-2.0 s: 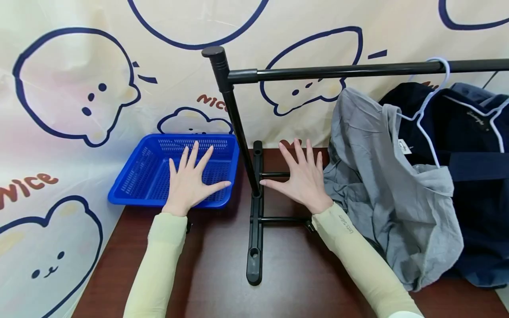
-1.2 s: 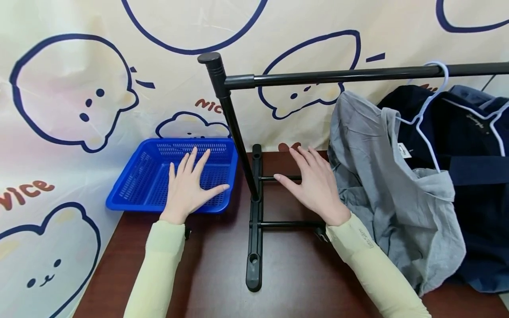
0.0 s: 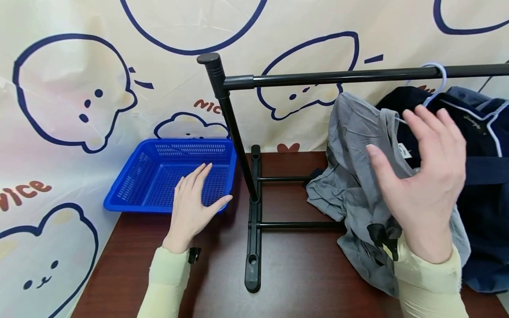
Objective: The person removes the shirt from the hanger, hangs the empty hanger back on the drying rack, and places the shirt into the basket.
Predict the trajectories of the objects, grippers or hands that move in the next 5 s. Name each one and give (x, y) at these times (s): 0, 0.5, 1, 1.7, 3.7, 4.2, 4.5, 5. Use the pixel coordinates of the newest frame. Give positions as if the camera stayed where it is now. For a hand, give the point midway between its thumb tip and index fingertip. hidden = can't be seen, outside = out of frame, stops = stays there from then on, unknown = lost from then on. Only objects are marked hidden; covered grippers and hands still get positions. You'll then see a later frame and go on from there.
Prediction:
gray shirt: (374, 196) (374, 194) (373, 189) (354, 180) (284, 221) (280, 237) stops
light blue hanger: (412, 129) (416, 131) (415, 131) (415, 117) (332, 170) (305, 196) (308, 191) (301, 189)
left hand: (216, 181) (223, 185) (239, 192) (263, 197) unknown
right hand: (385, 128) (410, 131) (421, 128) (423, 112) (338, 161) (311, 189) (311, 185) (304, 183)

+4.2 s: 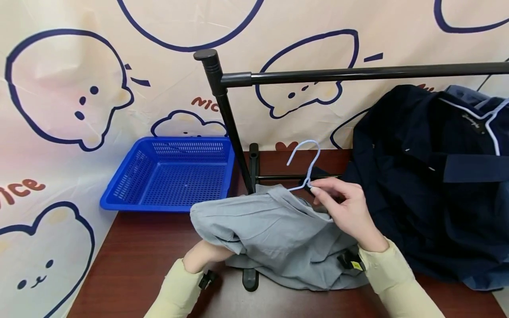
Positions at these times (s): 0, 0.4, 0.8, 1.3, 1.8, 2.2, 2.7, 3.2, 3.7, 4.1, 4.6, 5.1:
light blue hanger: (304, 195) (306, 190) (299, 188) (285, 197) (289, 195) (296, 196) (307, 196) (292, 187) (277, 191) (270, 190) (240, 180) (239, 179)
right hand: (310, 188) (309, 184) (302, 182) (285, 189) (282, 184) (288, 185) (300, 184) (313, 187) (306, 190) (298, 191) (322, 188) (325, 188)

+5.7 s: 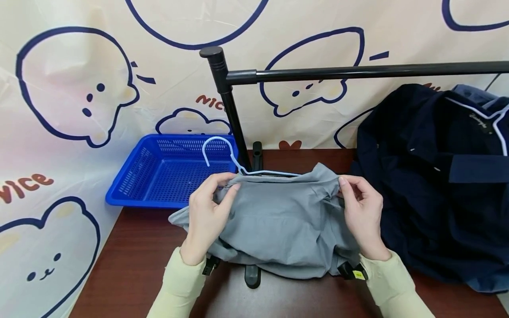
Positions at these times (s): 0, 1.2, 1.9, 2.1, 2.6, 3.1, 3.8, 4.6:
right hand: (333, 179) (316, 193) (308, 198) (307, 198) (304, 198) (313, 194) (328, 179) (325, 185)

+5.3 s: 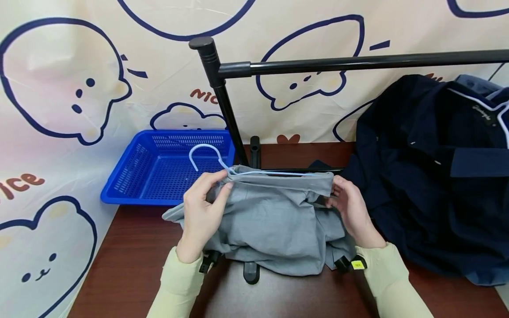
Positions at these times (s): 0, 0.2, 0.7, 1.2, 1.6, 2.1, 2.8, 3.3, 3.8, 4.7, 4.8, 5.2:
gray shirt: (270, 221) (270, 222) (270, 222) (268, 222) (266, 222) (267, 226) (268, 234) (271, 235) stops
light blue hanger: (235, 178) (238, 182) (236, 182) (235, 180) (237, 181) (243, 187) (249, 194) (258, 194) (273, 199) (286, 199) (292, 197) (316, 188)
left hand: (225, 179) (230, 183) (228, 183) (226, 182) (226, 183) (230, 182) (238, 187) (249, 188) (262, 192) (262, 196) (260, 197) (250, 191)
right hand: (324, 183) (323, 182) (322, 184) (323, 189) (311, 190) (275, 233) (325, 181) (339, 168) (297, 187) (292, 186) (299, 183) (322, 172)

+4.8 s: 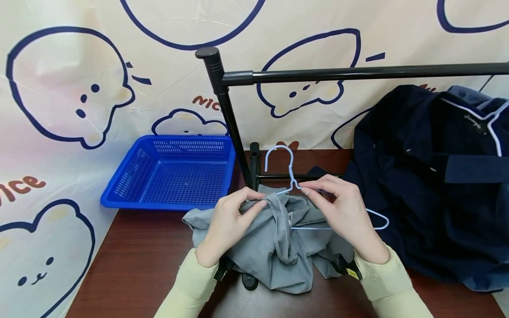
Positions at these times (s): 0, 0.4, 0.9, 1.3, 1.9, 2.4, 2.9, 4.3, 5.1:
light blue hanger: (292, 201) (315, 192) (320, 199) (354, 193) (382, 176) (380, 176) (379, 176) (393, 152) (431, 124)
left hand: (260, 200) (250, 195) (256, 196) (252, 195) (250, 194) (249, 159) (264, 121) (309, 69) (309, 69)
right hand: (299, 188) (321, 176) (319, 179) (349, 169) (383, 155) (383, 156) (381, 157) (398, 127) (448, 96)

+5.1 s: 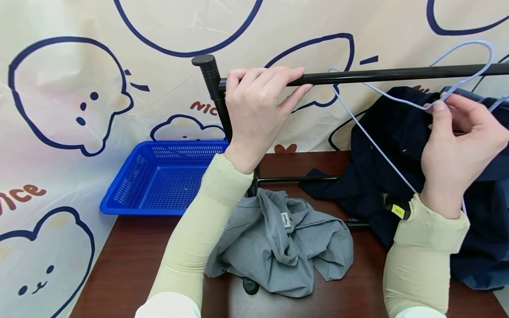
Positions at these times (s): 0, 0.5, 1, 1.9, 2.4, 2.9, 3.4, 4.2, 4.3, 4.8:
light blue hanger: (423, 125) (418, 133) (421, 137) (427, 135) stops
left hand: (303, 74) (303, 74) (303, 74) (303, 74) (303, 74) (303, 73) (299, 94) (277, 191) (274, 198) (260, 233)
right hand: (439, 97) (430, 105) (433, 110) (455, 107) (408, 116) (344, 145) (318, 169) (305, 182) (303, 185) (287, 211)

